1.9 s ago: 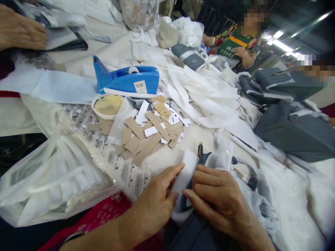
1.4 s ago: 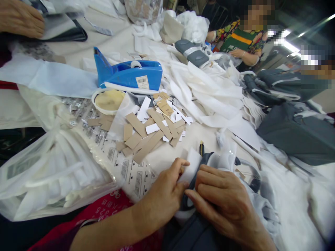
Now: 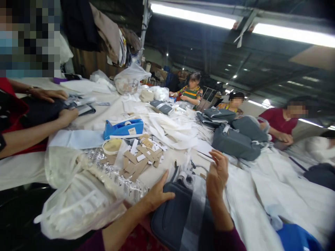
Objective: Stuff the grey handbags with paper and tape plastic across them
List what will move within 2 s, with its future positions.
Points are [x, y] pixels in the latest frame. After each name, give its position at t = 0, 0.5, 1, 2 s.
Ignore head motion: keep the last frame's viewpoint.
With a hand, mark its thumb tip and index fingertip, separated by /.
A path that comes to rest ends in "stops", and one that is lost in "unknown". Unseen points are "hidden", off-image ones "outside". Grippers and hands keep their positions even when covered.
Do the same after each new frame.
grey handbag: [184, 218] [190, 224] [176, 186] [173, 213]
right hand: [211, 166]/[208, 157] [173, 182]/[171, 184] [166, 174]/[167, 181] [168, 175]/[170, 184]

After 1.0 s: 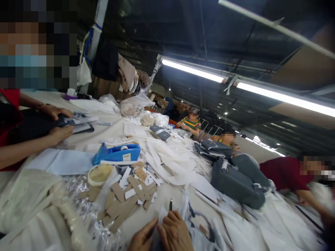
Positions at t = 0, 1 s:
grey handbag: [173, 247] outside
right hand: [161, 224]/[161, 235] [163, 226]/[164, 242]

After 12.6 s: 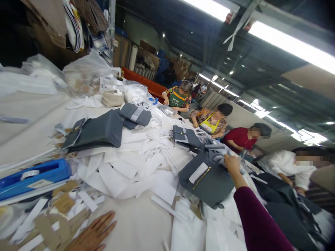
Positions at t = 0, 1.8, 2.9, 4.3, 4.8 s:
grey handbag with wrapped straps: [207, 180] outside outside hidden hidden
left hand: [102, 242]/[116, 225] outside outside/[98, 223] unknown
right hand: [227, 157]/[225, 159] outside outside [171, 176]/[167, 180] [174, 162]/[173, 160]

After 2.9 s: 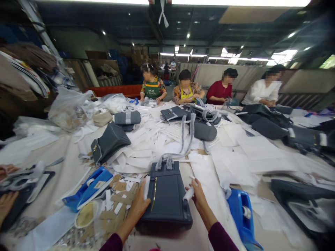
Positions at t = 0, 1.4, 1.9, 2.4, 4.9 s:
grey handbag with wrapped straps: [165, 197] hidden hidden [165, 183] [166, 202]
white paper sheet: hidden hidden hidden [171, 136] [162, 190]
right hand: [192, 180]/[193, 177] [169, 137]/[168, 141] [172, 133]/[171, 134] [185, 131]/[185, 133] unknown

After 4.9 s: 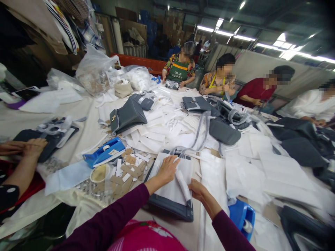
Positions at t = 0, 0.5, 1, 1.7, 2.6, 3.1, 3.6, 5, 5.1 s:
grey handbag with wrapped straps: [170, 188] [170, 188] [170, 188] [168, 182] [170, 223] [171, 223] [173, 210] [171, 197] [172, 196]
left hand: [173, 171]/[179, 162] [168, 174]/[179, 166] [168, 175]/[178, 167] [179, 147]/[181, 147] [140, 182]/[157, 198] [146, 212]/[157, 219] [159, 227]/[162, 218] [170, 170]/[171, 169] [174, 174]/[173, 172]

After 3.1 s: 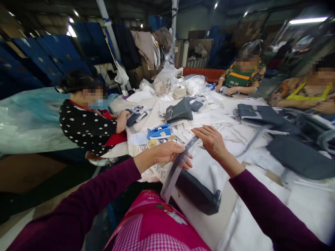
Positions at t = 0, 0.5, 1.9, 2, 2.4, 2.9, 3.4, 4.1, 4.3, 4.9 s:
grey handbag with wrapped straps: [196, 185] [200, 181] [200, 175] [202, 174] [199, 176] [199, 177] [201, 177] [204, 176] stops
left hand: [187, 149]/[191, 159] [193, 160]/[194, 163] [208, 140]/[208, 143] [210, 143]/[209, 145] [207, 148]/[206, 148] [205, 152]/[206, 151] [208, 152]/[206, 148] [222, 149]/[222, 147] [224, 148]/[223, 148] [226, 153]/[226, 155]
right hand: [200, 136]/[191, 131] [197, 147]/[191, 138] [219, 161]/[206, 163] [218, 158]/[202, 163] [206, 157]/[200, 157] [204, 159]/[199, 154] [218, 154]/[214, 151] [216, 158]/[213, 165] [210, 163]/[212, 161] [213, 166]/[212, 164]

